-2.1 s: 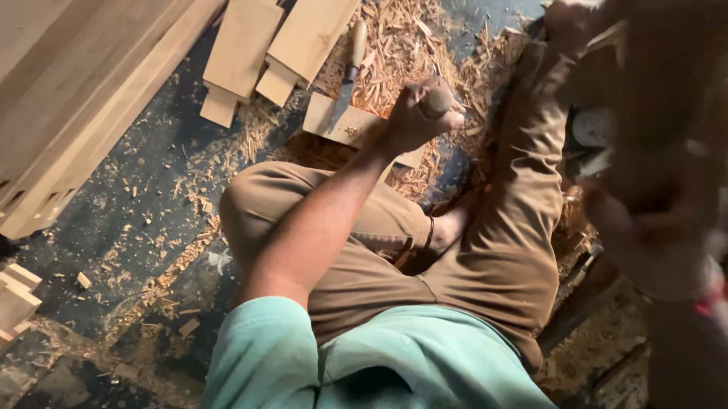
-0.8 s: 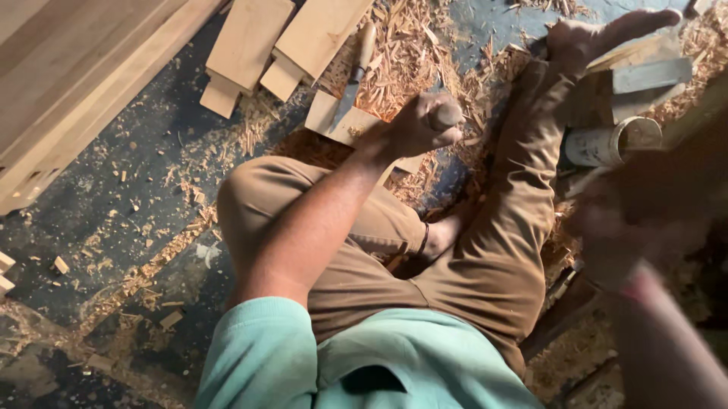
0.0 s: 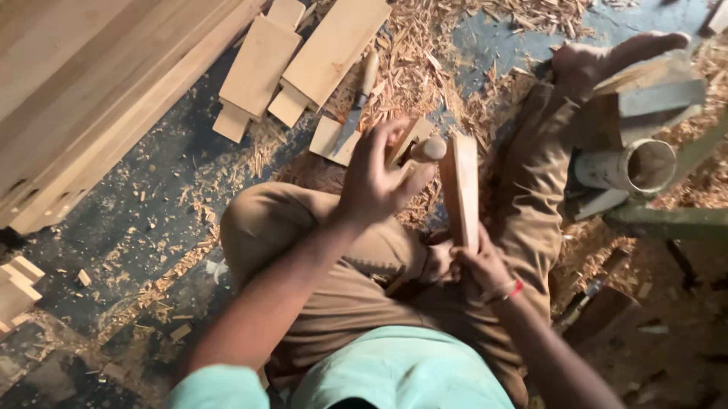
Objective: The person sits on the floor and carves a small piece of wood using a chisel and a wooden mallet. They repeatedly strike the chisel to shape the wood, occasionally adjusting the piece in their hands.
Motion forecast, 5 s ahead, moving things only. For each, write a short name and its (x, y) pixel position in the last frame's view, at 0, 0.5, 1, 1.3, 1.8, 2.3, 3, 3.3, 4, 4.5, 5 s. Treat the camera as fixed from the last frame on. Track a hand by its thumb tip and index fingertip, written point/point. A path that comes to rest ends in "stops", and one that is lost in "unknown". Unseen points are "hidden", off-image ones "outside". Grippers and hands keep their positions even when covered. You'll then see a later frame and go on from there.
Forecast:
wooden mallet: (461, 199) (447, 207) (450, 207) (453, 209) (451, 207) (450, 208) (581, 152) (475, 126) (496, 125) (493, 122) (473, 120)
chisel with round wooden handle: (428, 150) (448, 120) (408, 103) (417, 109) (421, 112) (415, 116) (417, 122) (412, 122) (402, 124) (411, 127) (428, 121)
left hand: (426, 176)/(404, 131) (474, 136)/(457, 132) (443, 109)/(423, 104) (456, 118)/(435, 118) (459, 123)/(440, 125) (451, 124)/(432, 125) (452, 129)/(433, 128) (440, 130)/(431, 119) (426, 138)/(422, 120) (434, 140)/(426, 128) (430, 139)/(425, 126)
right hand: (457, 252)/(467, 216) (441, 259)/(448, 226) (443, 255)/(450, 229) (449, 240)/(450, 241) (447, 239)/(449, 243) (447, 240)/(447, 242) (528, 229)/(553, 189) (528, 200)/(542, 140) (543, 195)/(581, 127) (529, 193)/(547, 129) (537, 192)/(556, 124)

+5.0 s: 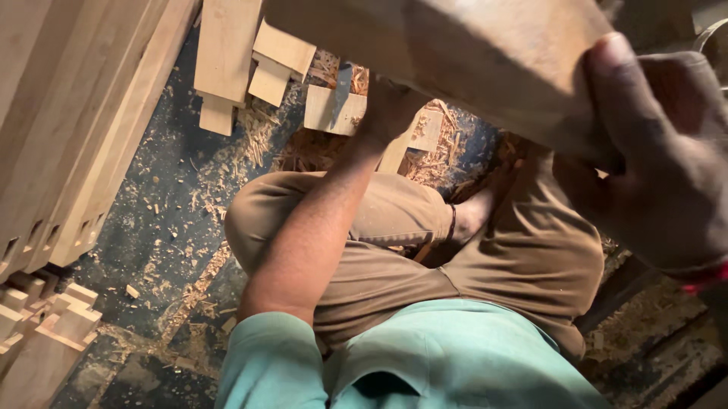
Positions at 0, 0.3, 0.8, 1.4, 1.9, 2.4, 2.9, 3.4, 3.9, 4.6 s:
wooden mallet: (478, 62) (449, 57) outside (508, 49) (509, 35) (472, 58) (508, 50) (548, 49) (597, 70) (497, 70)
chisel with round wooden handle: (431, 61) (443, 53) (464, 40) hidden hidden hidden (438, 64) (447, 63) (451, 72) (443, 86)
left hand: (438, 82)/(429, 67) (445, 79)/(439, 67) (487, 34)/(490, 32) (503, 54)/(491, 35) (465, 65)/(450, 58) (448, 56)/(433, 40) (470, 73)/(451, 49) (473, 80)/(465, 57) (476, 85)/(465, 74) (479, 96)/(471, 59)
right hand: (575, 138)/(594, 50) (553, 127)/(538, 65) (564, 86)/(573, 16) (572, 111)/(580, 33) (574, 144)/(604, 77) (552, 121)/(554, 53) (578, 130)/(579, 65) (572, 146)/(600, 78) (577, 153)/(629, 81) (556, 153)/(561, 89)

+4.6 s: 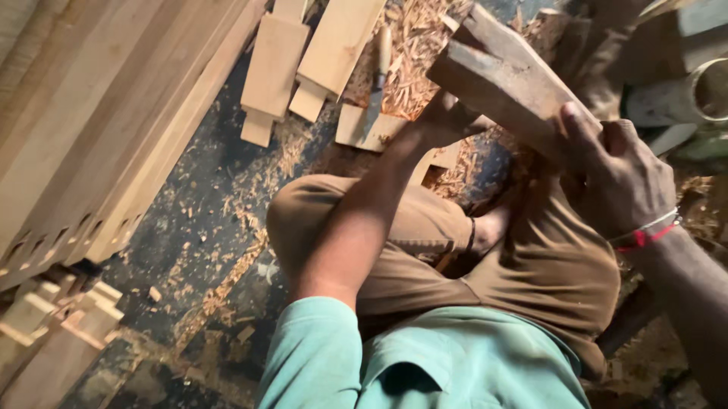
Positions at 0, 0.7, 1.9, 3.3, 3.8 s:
wooden mallet: (518, 91) (504, 172) (480, 196) (490, 193) (530, 175)
chisel with round wooden handle: (465, 108) (458, 120) (458, 52) (507, 112) (511, 128)
left hand: (496, 119)/(489, 88) (471, 139)/(461, 95) (471, 85)/(449, 58) (518, 142)/(517, 104) (516, 150)/(520, 115)
right hand: (572, 165)/(576, 106) (498, 226)/(519, 176) (479, 235)/(481, 203) (492, 229)/(492, 198) (509, 239)/(544, 190)

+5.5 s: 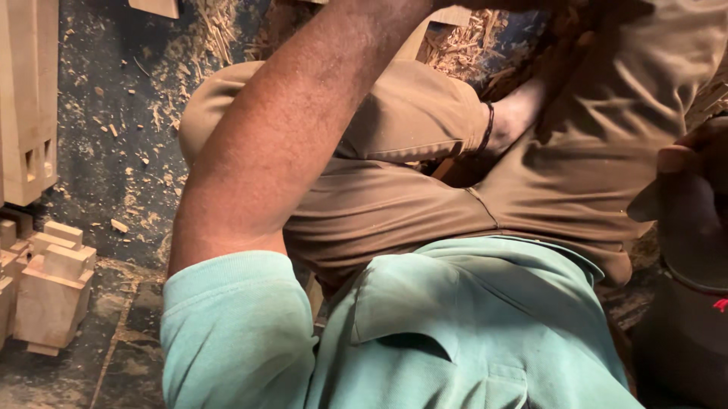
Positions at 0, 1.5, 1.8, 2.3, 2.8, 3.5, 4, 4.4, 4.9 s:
wooden mallet: hidden outside outside outside outside outside (506, 60) stops
right hand: (645, 178)/(670, 173) (646, 123)/outside (622, 102)/outside (618, 90)/(714, 16) (644, 83)/outside (596, 88)/outside (496, 111)/(514, 55) stops

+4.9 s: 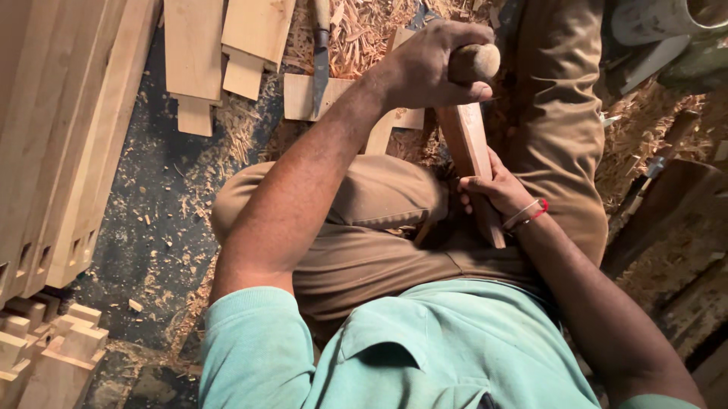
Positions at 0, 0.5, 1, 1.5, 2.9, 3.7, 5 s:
wooden mallet: (468, 148) (469, 149) (474, 151) (614, 135) (647, 133) (665, 55) outside
chisel with round wooden handle: (472, 64) (485, 62) (486, 74) (482, 88) (472, 62) (449, 3) (465, 44)
left hand: (487, 96)/(483, 62) (491, 92)/(476, 57) (486, 102)/(486, 71) (478, 105)/(482, 77) (465, 88)/(473, 61) (485, 51)/(476, 18) (478, 69)/(466, 54)
right hand: (464, 183)/(468, 146) (466, 181)/(470, 145) (471, 180)/(479, 141) (561, 196)/(640, 155) (554, 175)/(572, 152) (598, 175)/(703, 130) (597, 156)/(630, 138)

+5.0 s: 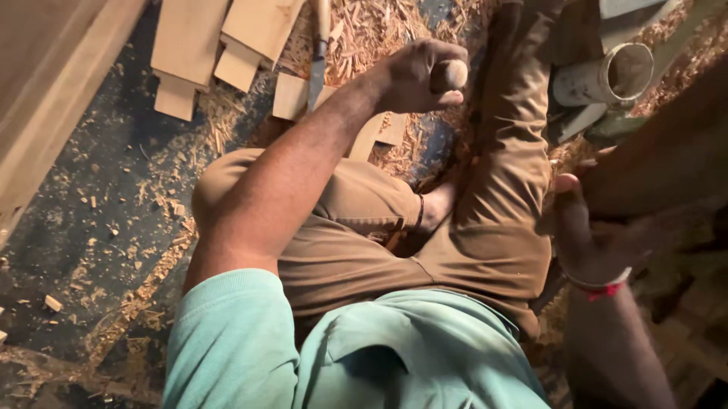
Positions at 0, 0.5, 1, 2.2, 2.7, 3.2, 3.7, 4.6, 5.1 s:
wooden mallet: (665, 142) (653, 122) (546, 92) (472, 213) stops
chisel with round wooden handle: (447, 76) (444, 74) (370, 4) hidden hidden hidden (376, 84) (403, 64) (417, 68)
narrow wood piece with mortise slot: (366, 136) (366, 136) (366, 136) (349, 157) (349, 148) (350, 150) (344, 126) (343, 111) (363, 115)
left hand: (456, 99)/(447, 84) (453, 94)/(448, 82) (429, 50)/(410, 27) (376, 101)/(393, 89) (342, 59)/(372, 57) (381, 105)/(393, 95) (349, 150)/(343, 118) (349, 126)/(331, 113) (359, 124)/(337, 111)
right hand: (551, 178)/(579, 163) (536, 165)/(569, 146) (483, 189)/(546, 137) (372, 73)/(379, 13) (328, 68)/(350, 12) (326, 55)/(342, 15) (363, 72)/(378, 78) (382, 88)/(400, 46) (400, 81)/(420, 39)

